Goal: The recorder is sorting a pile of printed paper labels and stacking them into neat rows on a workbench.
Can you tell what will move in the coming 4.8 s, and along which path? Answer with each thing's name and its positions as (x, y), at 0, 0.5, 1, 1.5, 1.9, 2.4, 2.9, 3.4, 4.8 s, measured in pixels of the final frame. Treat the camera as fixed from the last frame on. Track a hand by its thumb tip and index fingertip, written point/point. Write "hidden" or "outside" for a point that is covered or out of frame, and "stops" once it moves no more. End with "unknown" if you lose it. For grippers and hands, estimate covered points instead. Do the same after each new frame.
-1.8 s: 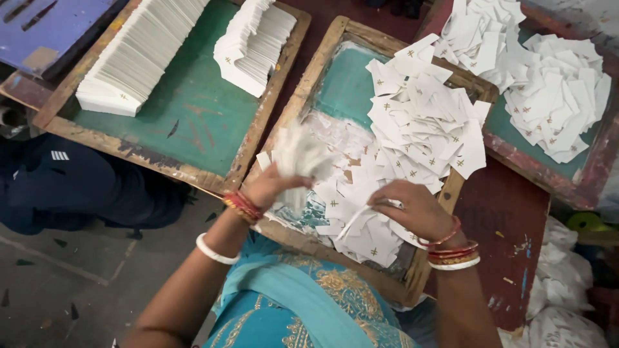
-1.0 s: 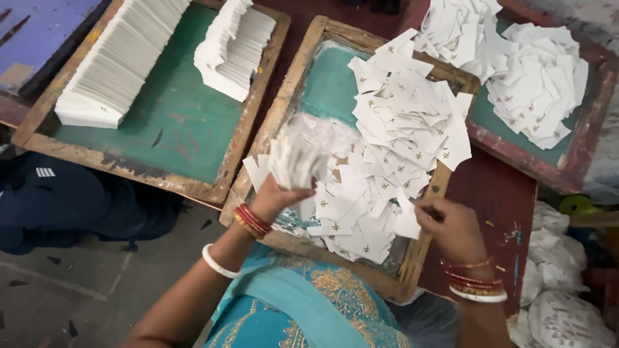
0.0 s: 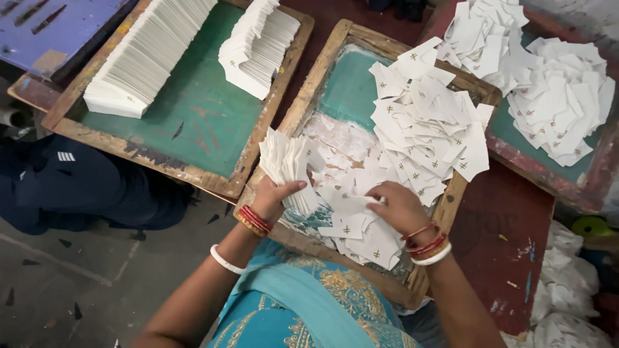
thick stack of white paper labels: (288, 168) (317, 181) (271, 160) (276, 163) (265, 159) (281, 161) (306, 164) (321, 181) (316, 192)
left hand: (302, 186)/(303, 167) (326, 204)/(333, 183) (289, 175)/(290, 162) (291, 182)/(292, 164) (282, 173)/(283, 160) (296, 181)/(297, 165) (318, 188)/(321, 176) (323, 202)/(334, 184) (321, 211)/(330, 191)
right hand: (370, 206)/(370, 197) (334, 194)/(334, 203) (346, 228)/(356, 222) (360, 215)/(374, 202) (423, 207)/(428, 193) (379, 246)/(390, 233) (376, 220)/(371, 206) (357, 201)/(344, 196) (345, 197)/(352, 195)

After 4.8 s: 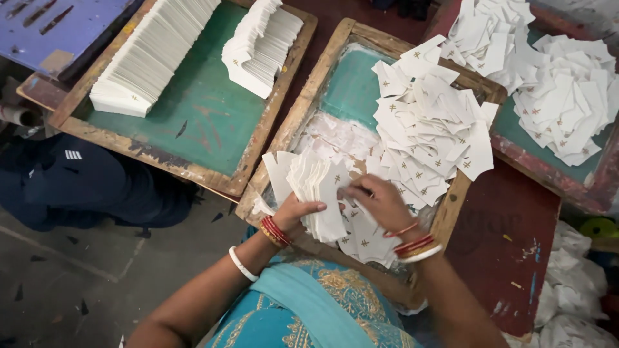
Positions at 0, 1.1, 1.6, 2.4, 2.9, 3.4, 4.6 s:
thick stack of white paper labels: (318, 189) (281, 173) (276, 171) (277, 173) (277, 173) (296, 176) (294, 177)
left hand: (324, 208)/(333, 188) (288, 185)/(297, 168) (284, 183)/(292, 166) (287, 186)/(294, 168) (287, 186)/(295, 169) (307, 191)/(315, 173) (304, 191)/(310, 174)
right hand: (348, 194)/(354, 192) (396, 244)/(394, 235) (376, 240)/(368, 229) (406, 222)/(404, 214) (440, 215)/(440, 206) (393, 190)/(400, 176) (377, 191)/(382, 195)

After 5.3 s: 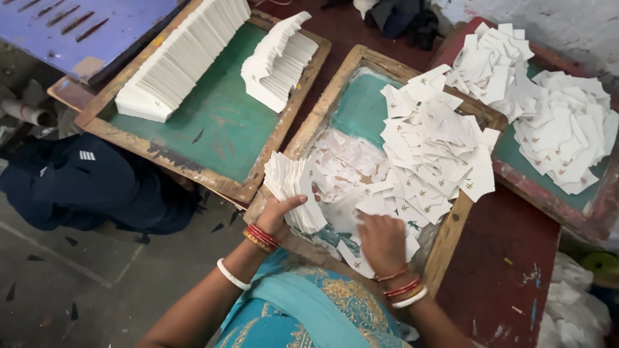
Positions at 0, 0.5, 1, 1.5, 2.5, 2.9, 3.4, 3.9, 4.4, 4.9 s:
thick stack of white paper labels: (294, 189) (290, 189) (319, 186) (348, 201) (343, 182) (350, 189) (460, 221) (494, 260) (517, 264) (502, 280)
left hand: (304, 201)/(309, 184) (302, 203)/(307, 185) (329, 203)/(328, 180) (348, 227)/(344, 181) (342, 202)/(335, 151) (336, 204)/(353, 160) (432, 221)/(452, 196) (481, 261)/(500, 238) (480, 270)/(519, 237) (498, 270)/(517, 255)
right hand: (359, 226)/(359, 220) (377, 210)/(383, 204) (342, 199)/(344, 191) (360, 208)/(345, 195) (332, 203)/(333, 178) (328, 203)/(341, 171) (442, 247)/(454, 212) (486, 271)/(511, 262) (506, 280)/(550, 269) (502, 296)/(540, 285)

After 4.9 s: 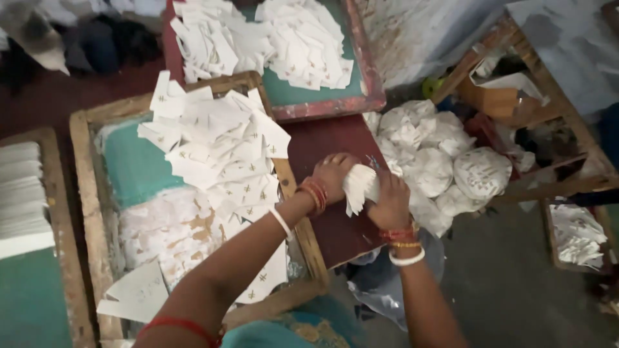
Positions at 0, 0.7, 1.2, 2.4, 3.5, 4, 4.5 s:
thick stack of white paper labels: (360, 187) (358, 198) (364, 187) (343, 179) (23, 231) (35, 226) (41, 227)
left hand: (353, 181)/(356, 158) (355, 196)/(350, 166) (349, 184)/(353, 154) (149, 285)/(149, 261) (34, 261)/outside (44, 248)/(0, 225) outside
right hand: (368, 198)/(380, 169) (369, 214)/(376, 177) (353, 198)/(355, 180) (218, 204)/(213, 181) (73, 252)/(40, 228) (64, 251)/(41, 215) (65, 243)/(56, 205)

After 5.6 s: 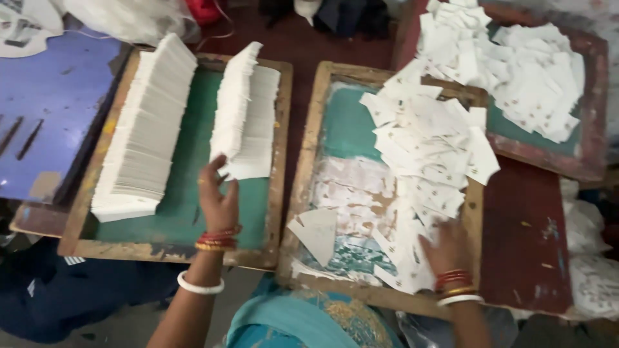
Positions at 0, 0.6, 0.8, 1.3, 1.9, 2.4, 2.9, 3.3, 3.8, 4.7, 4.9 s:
thin stack of white paper labels: hidden (378, 236) (390, 232) (395, 245) (300, 231) (313, 220) (342, 225) (317, 228) (327, 216) (337, 218) (330, 222)
loose pile of white paper labels: (426, 140) (426, 140) (426, 140) (426, 140) (426, 140) (426, 140) (438, 128) (416, 164) (412, 192) (436, 216) (436, 216)
left hand: (234, 182)/(221, 156) (329, 246)/(331, 236) (341, 275)/(347, 268) (411, 260)/(395, 222) (322, 229)/(322, 231) (320, 223)/(328, 226) (351, 240)/(352, 243) (323, 238)/(328, 235) (341, 218)/(345, 224) (351, 218)/(359, 227) (344, 219)/(352, 224)
right hand: (422, 238)/(437, 222) (386, 259)/(406, 255) (393, 254)/(400, 246) (411, 246)/(408, 237) (385, 204)/(378, 200) (403, 271)/(408, 252) (401, 168)/(397, 163) (405, 163)/(402, 146) (407, 190)/(418, 180) (373, 216)/(379, 212) (373, 239)/(368, 233)

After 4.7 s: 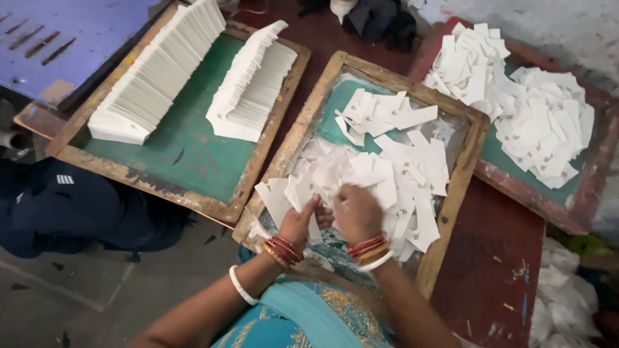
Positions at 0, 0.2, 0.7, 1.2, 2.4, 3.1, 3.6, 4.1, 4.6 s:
thin stack of white paper labels: (302, 196) (293, 198) (284, 196) (280, 192) (288, 193) (284, 196) (302, 200) (276, 184) (304, 210)
left hand: (314, 199)/(320, 211) (307, 199)/(314, 207) (296, 194)/(297, 201) (299, 198)/(300, 198) (305, 200)/(308, 206) (300, 200)/(301, 204) (314, 205)/(322, 211) (287, 194)/(292, 193) (309, 224)/(316, 221)
right hand: (334, 202)/(340, 199) (327, 223)/(324, 216) (354, 209)/(359, 200) (376, 187)/(358, 172) (381, 175)/(376, 169) (365, 178)/(367, 177) (323, 213)/(323, 207) (359, 192)/(368, 186) (367, 192)/(384, 194)

